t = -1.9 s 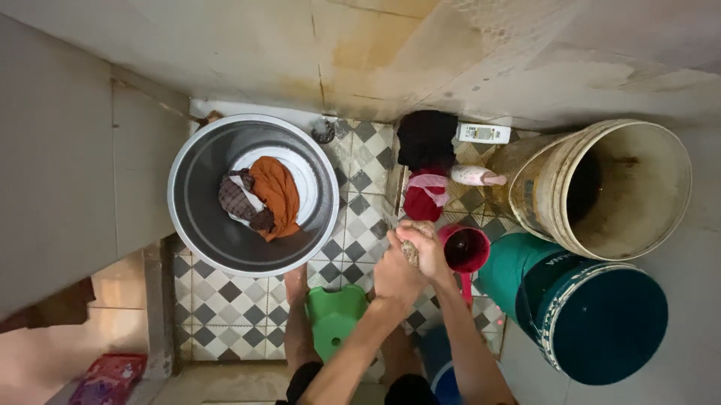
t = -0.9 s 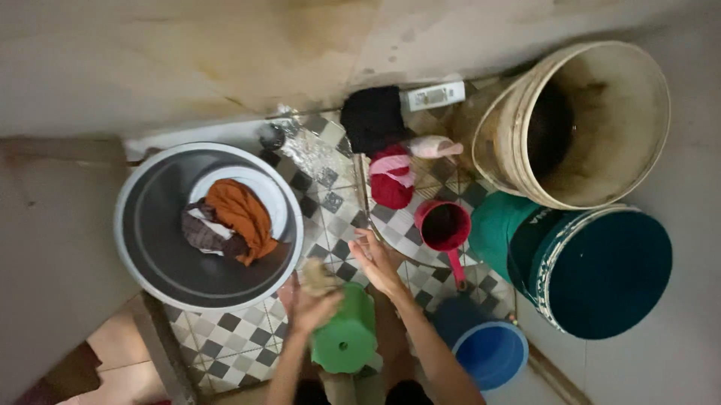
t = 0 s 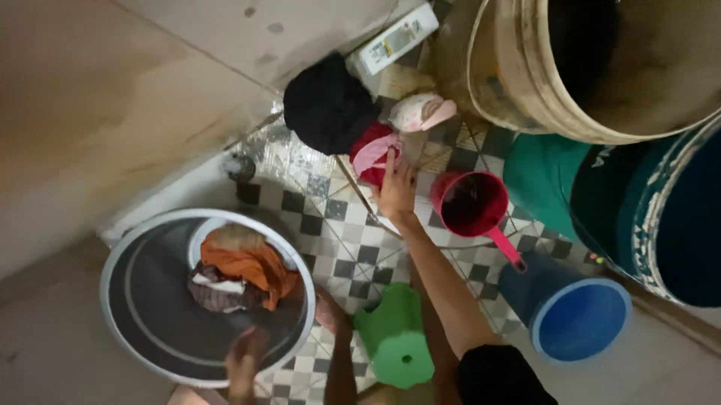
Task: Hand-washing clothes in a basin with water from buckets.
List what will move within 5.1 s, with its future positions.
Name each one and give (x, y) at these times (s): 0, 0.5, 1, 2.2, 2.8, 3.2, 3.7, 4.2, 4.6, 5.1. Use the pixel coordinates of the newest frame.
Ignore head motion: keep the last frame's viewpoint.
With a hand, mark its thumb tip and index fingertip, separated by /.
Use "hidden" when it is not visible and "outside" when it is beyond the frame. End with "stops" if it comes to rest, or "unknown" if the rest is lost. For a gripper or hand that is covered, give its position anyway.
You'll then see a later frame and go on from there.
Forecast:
red and pink garment: (375, 156) (372, 269) (335, 313) (351, 316) (333, 208) (345, 288) (344, 305) (338, 319) (345, 314) (349, 302)
pink plastic water dipper: (471, 204) (471, 204) (466, 203) (444, 339) outside (709, 300) (689, 209) (611, 168) (718, 221) (552, 312)
left hand: (252, 338)/(254, 330) (350, 286)/(349, 269) (316, 318)/(327, 291) (329, 303)/(337, 280) (327, 288)/(334, 271) (326, 297)/(332, 281) (330, 329)/(336, 310) (318, 338)/(329, 313) (316, 338)/(330, 309) (323, 320)/(337, 296)
right hand: (371, 188)/(393, 148) (377, 292)/(380, 254) (478, 244)/(484, 231) outside/(513, 396) outside (672, 385)/(687, 372) (680, 271)/(688, 261) (593, 240)/(601, 238) outside/(707, 308) unknown

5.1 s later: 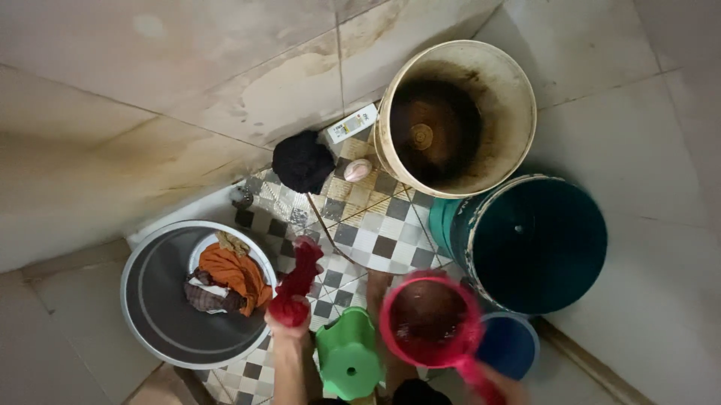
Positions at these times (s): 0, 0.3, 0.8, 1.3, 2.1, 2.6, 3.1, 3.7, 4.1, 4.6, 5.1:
red and pink garment: (295, 287) (303, 278) (306, 288) (313, 276) (285, 310) (275, 309) (261, 303) (272, 310) (267, 319) (262, 307) (279, 317)
pink plastic water dipper: (420, 291) (357, 322) (357, 318) (351, 313) (402, 252) (400, 242) (396, 233) stops
left hand: (274, 296)/(287, 281) (288, 290)/(299, 280) (293, 289)/(299, 282) (298, 290)/(304, 280) (269, 330)/(282, 331) (268, 350)/(271, 332) (256, 340)/(255, 319) (279, 362)/(281, 335) (264, 353)/(263, 333) (285, 317)/(245, 303) (247, 311)/(278, 283)

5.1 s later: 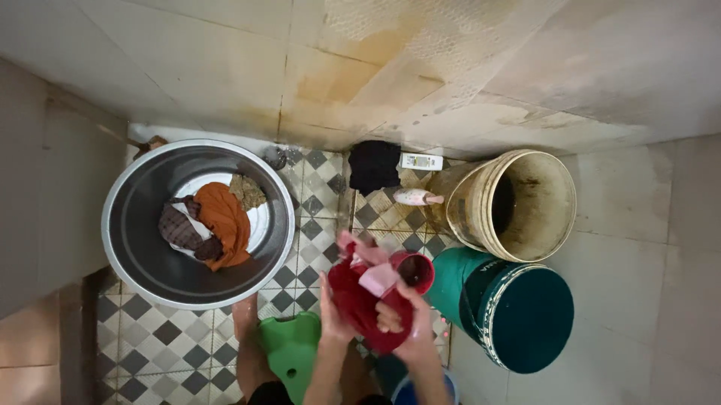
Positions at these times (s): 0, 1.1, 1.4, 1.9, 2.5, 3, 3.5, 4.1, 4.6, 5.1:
red and pink garment: (368, 295) (377, 300) (380, 304) (366, 297) (376, 284) (372, 268) (373, 301) (360, 292) (350, 302) (323, 313)
left hand: (322, 274)/(360, 264) (372, 301)/(381, 292) (381, 309)/(387, 303) (382, 329)/(353, 292) (394, 314)/(364, 278) (386, 286)/(364, 269) (380, 322)/(357, 290) (386, 317)/(375, 305) (368, 324)/(363, 313) (341, 320)/(337, 322)
right hand: (403, 288)/(396, 297) (396, 310)/(382, 295) (392, 323)/(384, 296) (386, 291)/(368, 275) (365, 273)/(363, 266) (365, 251)/(363, 249) (374, 285)/(367, 271) (354, 280)/(354, 267) (348, 278)/(348, 268) (400, 302)/(407, 302)

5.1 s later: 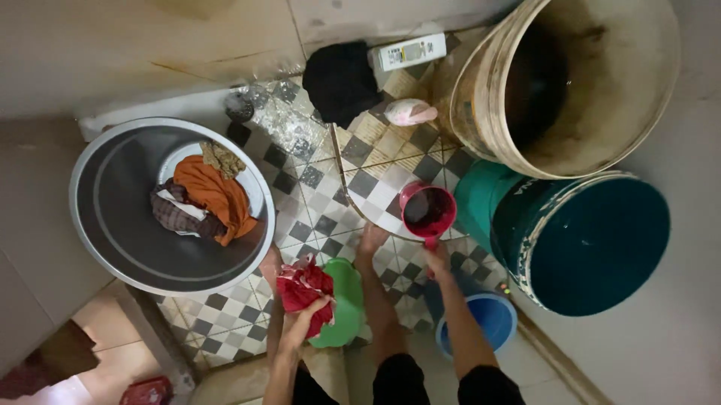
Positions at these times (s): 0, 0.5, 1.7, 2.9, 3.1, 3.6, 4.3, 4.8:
red and pink garment: (304, 292) (300, 282) (314, 227) (288, 245) (302, 257) (298, 268) (298, 272) (290, 264)
pink plastic water dipper: (427, 210) (412, 223) (296, 307) (378, 290) (438, 297) (575, 128) (563, 84) (572, 225)
left hand: (324, 297)/(326, 296) (318, 283)/(319, 286) (267, 268)/(283, 260) (286, 262)/(305, 242) (285, 261)/(306, 253) (307, 277)/(313, 268) (297, 289)/(305, 275) (303, 271)/(300, 262)
right hand: (419, 244)/(429, 240) (403, 258)/(404, 254) (299, 294)/(312, 281) (366, 299)/(367, 303) (396, 317)/(405, 319) (528, 194)/(536, 186) (580, 138)/(573, 138) (616, 320)/(601, 300)

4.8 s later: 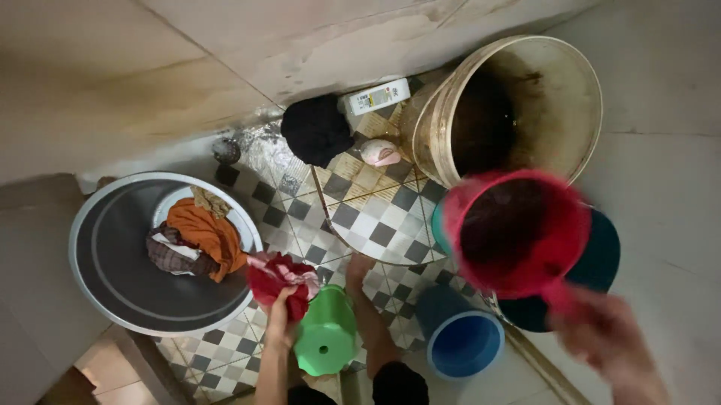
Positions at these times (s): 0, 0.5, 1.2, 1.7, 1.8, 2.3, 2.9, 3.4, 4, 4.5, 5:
red and pink garment: (282, 282) (308, 238) (317, 240) (293, 252) (288, 256) (308, 284) (259, 384) (280, 288) (213, 352) (237, 295) (250, 269)
pink plastic water dipper: (518, 233) (364, 286) (372, 270) (399, 232) (399, 230) (402, 235) stops
left hand: (294, 288)/(291, 280) (323, 261)/(294, 232) (321, 256)/(306, 233) (272, 271)/(275, 267) (264, 279)/(270, 269) (266, 280)/(292, 262) (336, 349)/(336, 297) (335, 297)/(300, 263) (310, 332)/(308, 279) (335, 291)/(325, 271) (331, 267)/(308, 250)
right hand: (567, 317)/(555, 300) (400, 349)/(395, 327) (394, 327)/(392, 321) (400, 269)/(402, 271) (398, 267)/(400, 268) (386, 261)/(395, 261) (349, 292)/(304, 275) (322, 243)/(329, 230) (315, 268)/(324, 266) (302, 221)/(304, 241) (292, 219)/(298, 229)

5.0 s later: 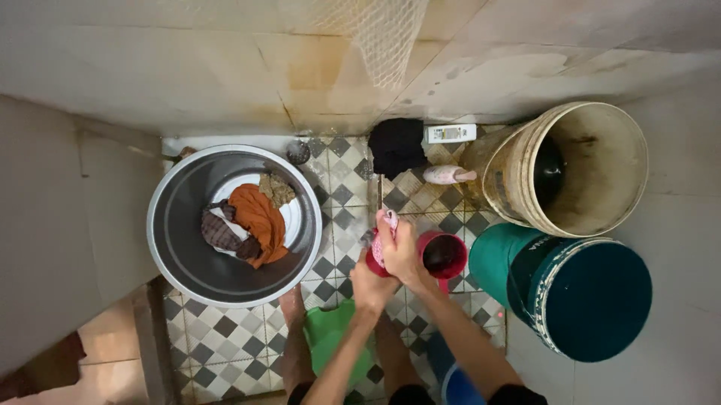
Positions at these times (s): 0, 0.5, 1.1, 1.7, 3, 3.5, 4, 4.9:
red and pink garment: (383, 244) (309, 283) (258, 219) stops
pink plastic water dipper: (443, 255) (443, 255) (443, 255) (443, 255) (443, 255) (422, 277) (459, 319) (445, 267)
black garment: (398, 146) (398, 146) (398, 146) (391, 159) hidden hidden (291, 282) (367, 211)
left hand: (402, 268)/(380, 250) (324, 303)/(316, 285) (253, 282)/(242, 277) (303, 294)/(303, 281) unknown
right hand: (380, 218)/(378, 228) (362, 235)/(373, 226) (369, 177)/(407, 147) (393, 177)/(420, 148) (461, 332)/(465, 301) (417, 314)/(416, 304) (463, 366)/(460, 356) (461, 337)/(473, 321)

